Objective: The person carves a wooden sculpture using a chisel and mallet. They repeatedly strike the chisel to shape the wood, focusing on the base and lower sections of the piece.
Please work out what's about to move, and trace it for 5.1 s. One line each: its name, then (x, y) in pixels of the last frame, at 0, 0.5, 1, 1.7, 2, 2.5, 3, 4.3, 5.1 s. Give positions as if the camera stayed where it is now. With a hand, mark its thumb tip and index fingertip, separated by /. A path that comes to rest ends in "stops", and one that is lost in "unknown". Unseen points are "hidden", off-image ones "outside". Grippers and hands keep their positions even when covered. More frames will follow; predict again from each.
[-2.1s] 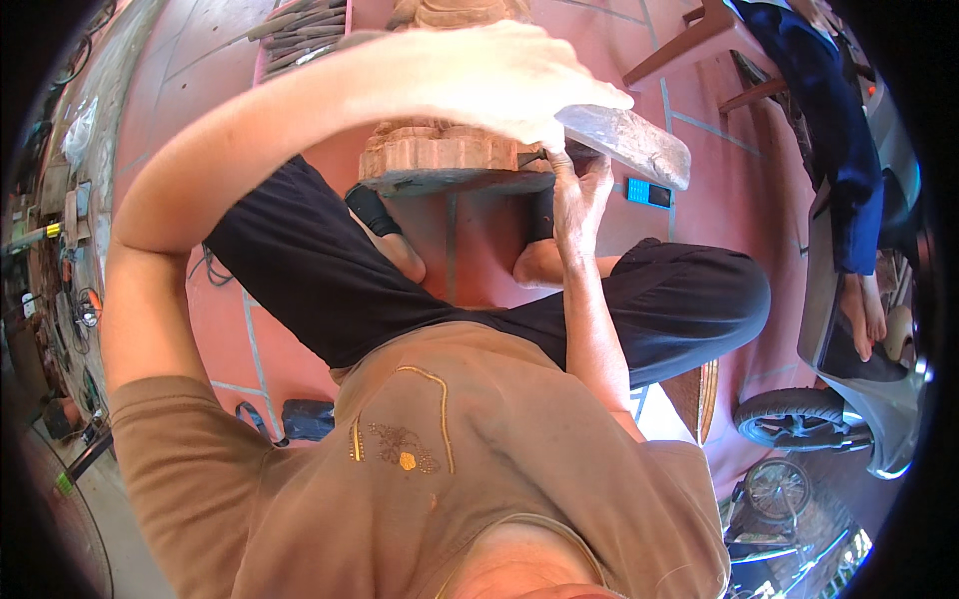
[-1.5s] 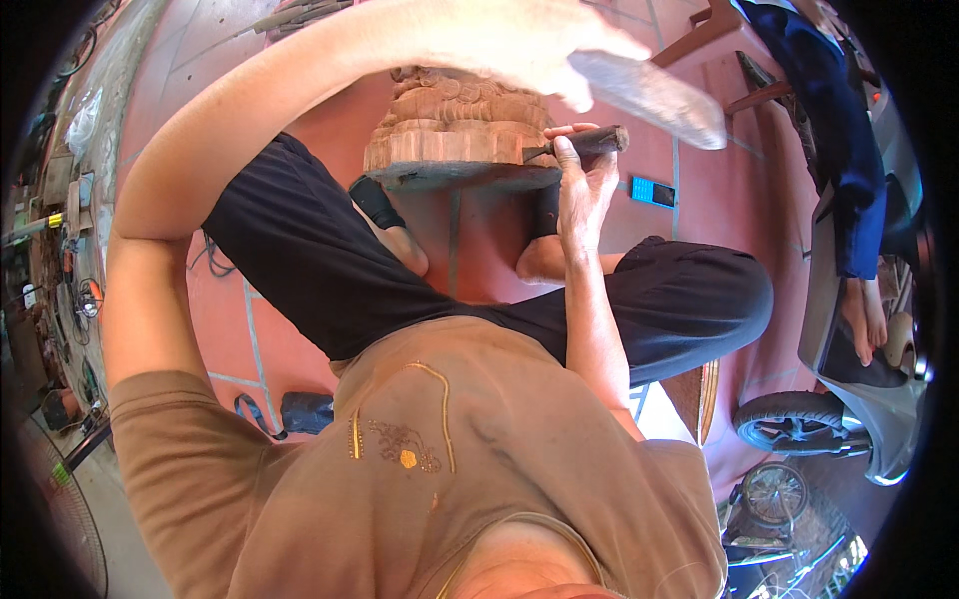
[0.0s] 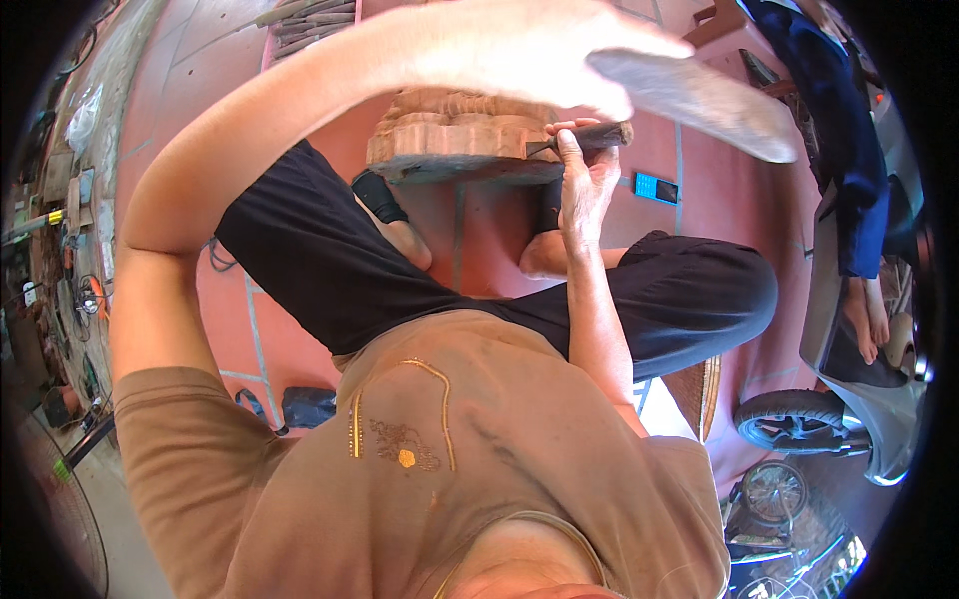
long flat wooden mallet: (599, 66) (497, 41) (444, 34) (443, 29) (448, 31) (448, 33) (430, 34) (451, 36) (423, 44)
dark-handled chisel: (581, 138) (585, 141) (574, 130) (588, 146) (589, 151) (563, 159) (589, 156) (566, 153) (586, 142)
left hand: (596, 108)/(650, 50) (521, 79)/(545, 9) (476, 70)/(488, 1) (476, 62)/outside (477, 63)/outside (480, 67)/outside (463, 65)/outside (482, 70)/(488, 5) (458, 72)/(466, 3)
right hand: (563, 131)/(575, 121) (567, 131)/(577, 122) (547, 128)/(561, 118) (583, 133)/(588, 127) (590, 140)/(592, 136) (575, 149)/(573, 147) (585, 146)/(595, 140) (575, 142)/(577, 138) (579, 133)/(589, 125)

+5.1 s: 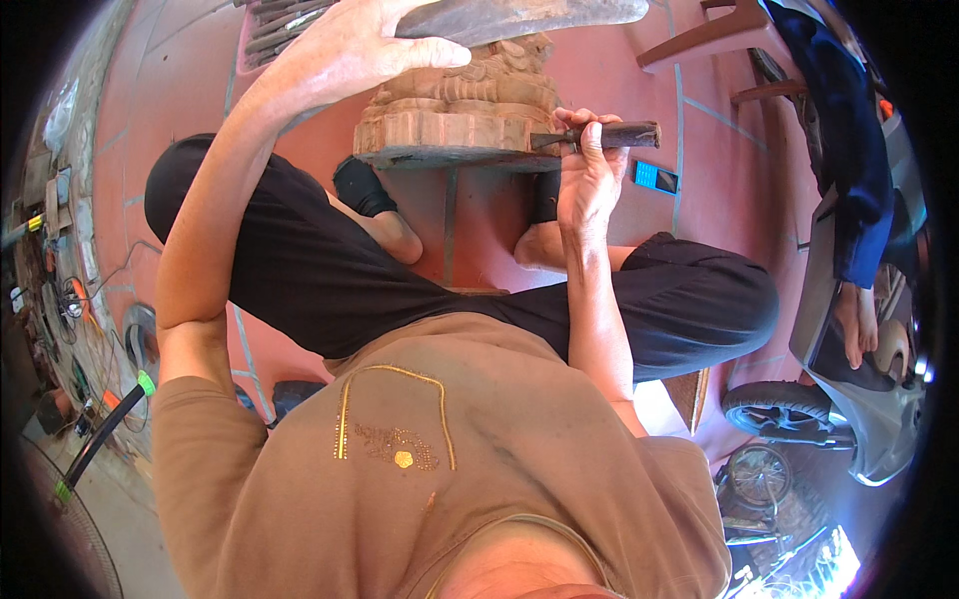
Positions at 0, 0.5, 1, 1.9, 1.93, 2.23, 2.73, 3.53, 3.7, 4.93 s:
long flat wooden mallet: (424, 24) (583, 47) (680, 34) (506, 37) (504, 36) (485, 26) (471, 22) (522, 33) (532, 38) (570, 56)
dark-handled chisel: (596, 136) (597, 133) (593, 128) (589, 135) (589, 135) (590, 132) (612, 140) (597, 123) (591, 124) (583, 112)
left hand: (466, 60)/outside (605, 105)/(659, 21) (693, 109)/(738, 38) (520, 80)/(549, 8) (519, 81)/(546, 7) (507, 76)/outside (503, 70)/outside (556, 84)/outside (559, 89)/(595, 4) (596, 93)/(653, 41)
right hand: (590, 127)/(601, 118) (575, 120)/(588, 113) (563, 117)/(576, 113) (575, 120)/(581, 115) (577, 120)/(583, 115) (588, 115)/(589, 115) (610, 123)/(608, 121) (572, 111)/(585, 106) (566, 112)/(580, 107) (556, 101)/(570, 100)

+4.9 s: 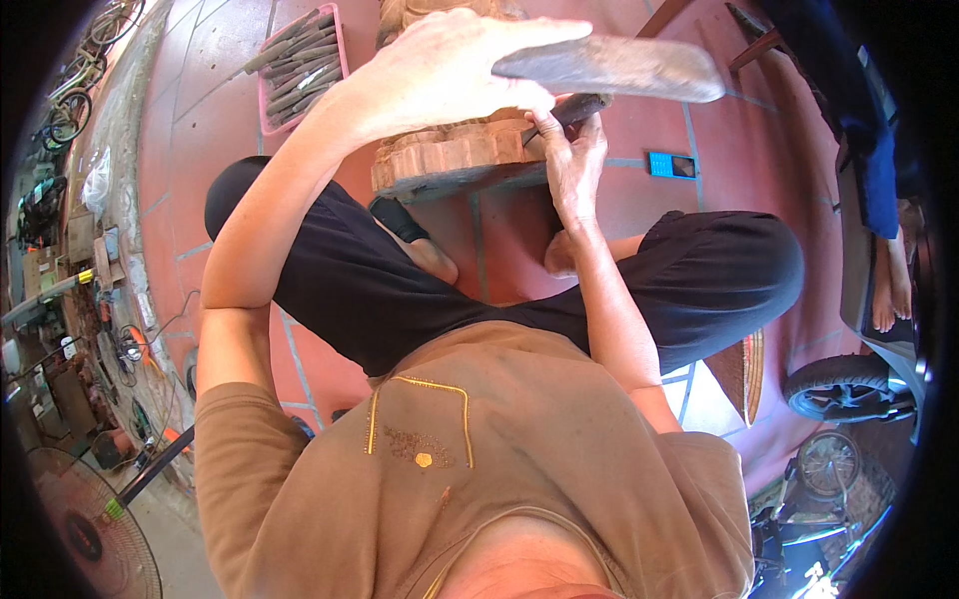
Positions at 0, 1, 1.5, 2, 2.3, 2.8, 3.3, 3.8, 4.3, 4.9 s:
long flat wooden mallet: (511, 66) (473, 50) (489, 43) (487, 45) (513, 90) (516, 89) (457, 50) (454, 43) (425, 44) (413, 44)
dark-handled chisel: (565, 114) (579, 119) (578, 117) (575, 119) (567, 121) (564, 122) (579, 122) (577, 115) (579, 119) (599, 123)
left hand: (543, 91)/(579, 26) (507, 84)/(513, 6) (540, 86)/outside (534, 82)/outside (535, 106)/(571, 44) (547, 108)/(585, 49) (490, 83)/(507, 1) (488, 75)/outside (463, 74)/outside (453, 74)/outside
right hand: (538, 110)/(551, 106) (562, 104)/(569, 102) (556, 108)/(568, 103) (548, 113)/(561, 107) (544, 112)/(557, 107) (538, 115)/(551, 107) (561, 109)/(571, 107) (557, 110)/(565, 101) (560, 116)/(567, 101) (578, 118)/(590, 107)

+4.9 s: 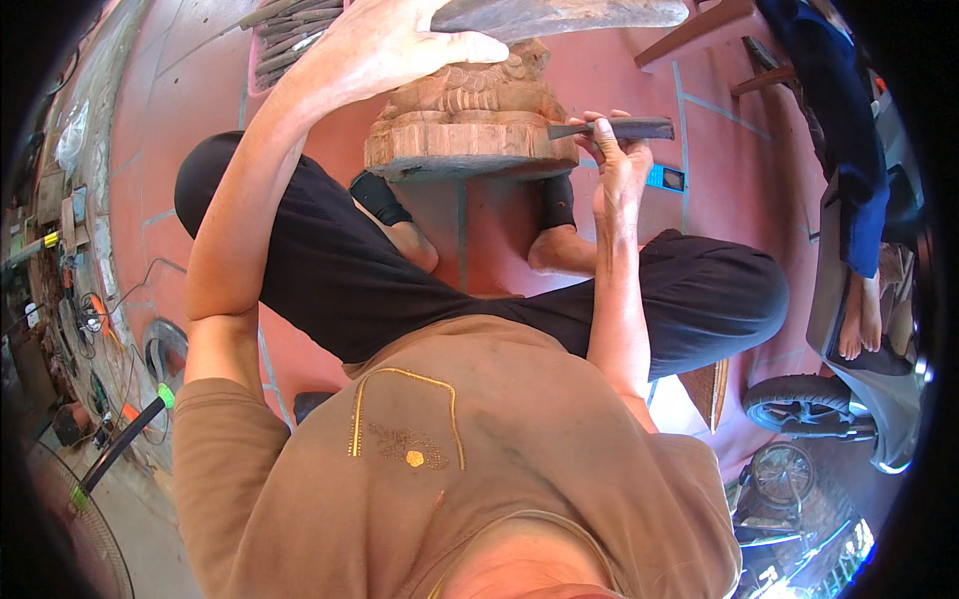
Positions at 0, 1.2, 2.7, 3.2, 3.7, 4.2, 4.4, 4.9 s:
long flat wooden mallet: (456, 16) (468, 27) (450, 32) (436, 54) (441, 84) (426, 78) (413, 82) (357, 148)
dark-handled chisel: (610, 129) (591, 129) (591, 146) (596, 148) (587, 143) (601, 144) (570, 144) hidden
left hand: (495, 56)/outside (508, 64)/outside (484, 66)/outside (483, 73)/(477, 12) (460, 83)/(446, 54) (446, 77)/(429, 44) (442, 76)/(433, 55) (370, 166)/(375, 157)
right hand: (591, 120)/(603, 111) (570, 123)/(584, 115) (557, 143)/(579, 131) (566, 141)/(585, 133) (555, 147)/(573, 128) (572, 141)/(593, 127) (534, 150)/(549, 131) (459, 167)/(444, 132)

